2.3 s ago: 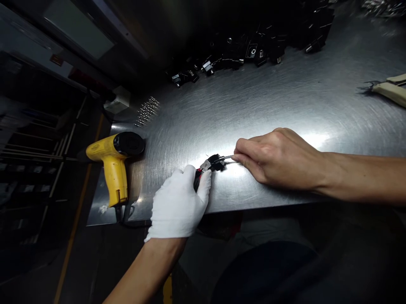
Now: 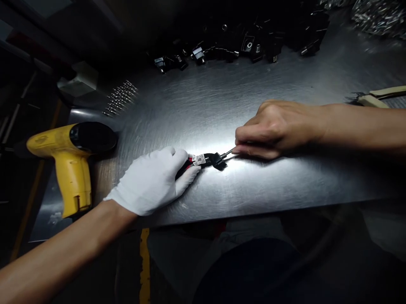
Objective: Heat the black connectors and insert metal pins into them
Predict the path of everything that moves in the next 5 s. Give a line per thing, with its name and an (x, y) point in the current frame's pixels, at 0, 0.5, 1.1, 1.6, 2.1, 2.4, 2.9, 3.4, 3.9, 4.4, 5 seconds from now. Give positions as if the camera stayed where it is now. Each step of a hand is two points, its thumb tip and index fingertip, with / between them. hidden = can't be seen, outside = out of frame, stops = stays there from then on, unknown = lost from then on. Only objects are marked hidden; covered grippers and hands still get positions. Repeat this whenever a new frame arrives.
red-and-black handled pliers: (192, 161) (193, 160) (189, 152) (187, 162) (189, 215) (199, 238) (211, 232) (214, 226) (215, 223) (206, 240) (204, 233)
black plastic connector: (216, 160) (217, 160) (213, 148) (215, 156) (214, 186) (209, 205) (207, 199) (205, 192) (202, 190) (209, 196) (210, 198)
metal hex key: (231, 152) (230, 149) (224, 136) (231, 146) (239, 171) (235, 187) (224, 188) (220, 184) (219, 184) (225, 188) (226, 189)
small metal insert: hidden hidden hidden hidden (222, 179) (218, 198) (215, 194) (212, 189) (208, 187) (216, 193) (217, 195)
left hand: (197, 168)/(183, 166) (198, 166)/(185, 162) (197, 158)/(183, 159) (198, 167)/(184, 176) (196, 200)/(199, 239) (194, 226)/(206, 272) (204, 224)/(220, 248) (207, 219)/(227, 242) (207, 219)/(231, 242) (196, 238)/(225, 260) (194, 232)/(223, 261)
right hand: (242, 151)/(250, 150) (238, 147)/(247, 145) (232, 138)/(239, 138) (237, 150)/(255, 154) (251, 176)/(253, 183) (248, 195)/(233, 191) (232, 189)/(225, 192) (229, 182)/(221, 188) (228, 184)/(228, 194) (232, 190)/(231, 196) (236, 190)/(230, 196)

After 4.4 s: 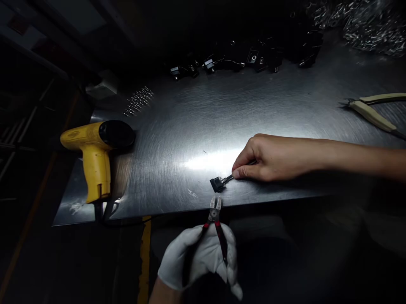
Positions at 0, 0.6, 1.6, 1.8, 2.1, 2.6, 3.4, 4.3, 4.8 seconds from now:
red-and-black handled pliers: (213, 224) (212, 217) (224, 223) (225, 224) (229, 223) (231, 210) (221, 218) (213, 220) outside
black plastic connector: (217, 184) (218, 186) (226, 192) (226, 193) (226, 191) (217, 184) (212, 189) (210, 192) hidden
metal hex key: (232, 177) (232, 178) (239, 181) (239, 180) (239, 177) (229, 176) (227, 178) (230, 173) (234, 160)
small metal insert: (223, 182) (224, 183) (231, 188) (232, 189) (231, 186) hidden hidden (222, 177) (232, 161)
left hand: (204, 223)/(230, 240) (203, 217)/(229, 241) (218, 217)/(233, 250) (218, 215)/(232, 248) (221, 215)/(240, 245) (224, 209)/(248, 231) (211, 214)/(233, 240) (207, 216)/(216, 251) outside
right hand: (238, 178)/(236, 186) (241, 178)/(236, 185) (246, 181)/(244, 187) (248, 180)/(246, 185) (248, 176)/(244, 181) (240, 173)/(231, 180) (237, 178)/(239, 184) (236, 174)/(232, 176) (233, 165)/(259, 160)

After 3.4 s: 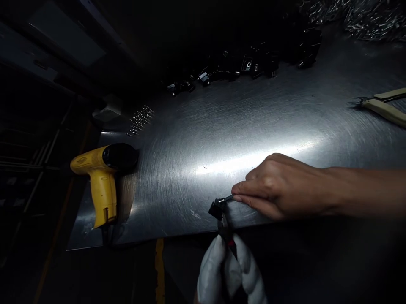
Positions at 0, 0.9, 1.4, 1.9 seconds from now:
red-and-black handled pliers: (229, 240) (221, 243) outside outside
metal hex key: (231, 198) (233, 193) (236, 182) (236, 176)
small metal insert: hidden (225, 199) (234, 184) (234, 177)
left hand: (218, 235)/(244, 268) (214, 238)/(226, 282) outside outside
right hand: (242, 198)/(245, 203) (240, 195)/(236, 195) (235, 187)/(264, 178) (244, 175)/(240, 185)

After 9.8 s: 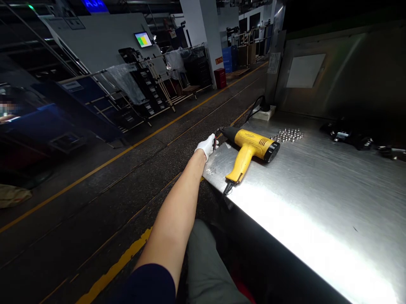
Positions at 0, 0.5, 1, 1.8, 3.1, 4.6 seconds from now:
red-and-black handled pliers: (215, 141) hidden hidden (324, 266) stops
cream-handled pliers: hidden hidden hidden (367, 260) (355, 255) (349, 250)
small metal insert: (218, 131) hidden hidden (325, 238) (326, 239) (323, 236)

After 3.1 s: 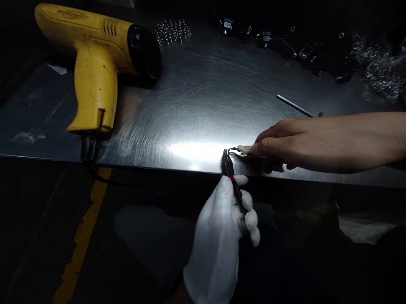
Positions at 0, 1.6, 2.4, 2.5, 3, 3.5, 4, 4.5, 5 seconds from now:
left hand: (230, 170)/(247, 179) (230, 178)/(249, 180) (226, 176)/(249, 179) (225, 177)/(249, 179) (227, 181)/(247, 180) (226, 181)/(246, 179) (220, 178)/(246, 180) (225, 172)/(244, 178) (224, 170)/(244, 178)
right hand: (252, 149)/(260, 164) (246, 151)/(262, 164) (244, 144)/(263, 176) (246, 141)/(262, 175) (244, 149)/(264, 171) (246, 147)/(262, 172) (241, 150)/(258, 174) (243, 152)/(264, 172) (241, 152)/(266, 173)

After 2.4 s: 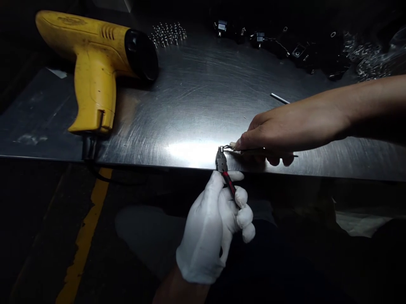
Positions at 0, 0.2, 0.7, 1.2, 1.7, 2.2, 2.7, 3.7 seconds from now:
cream-handled pliers: (244, 149) (243, 149) (242, 148) (242, 148) (240, 152) (242, 147) (240, 147) (236, 146)
right hand: (238, 140)/(257, 171) (240, 138)/(255, 170) (239, 145)/(258, 166) (240, 144)/(255, 167) (235, 147)/(252, 170) (237, 149)/(258, 168) stops

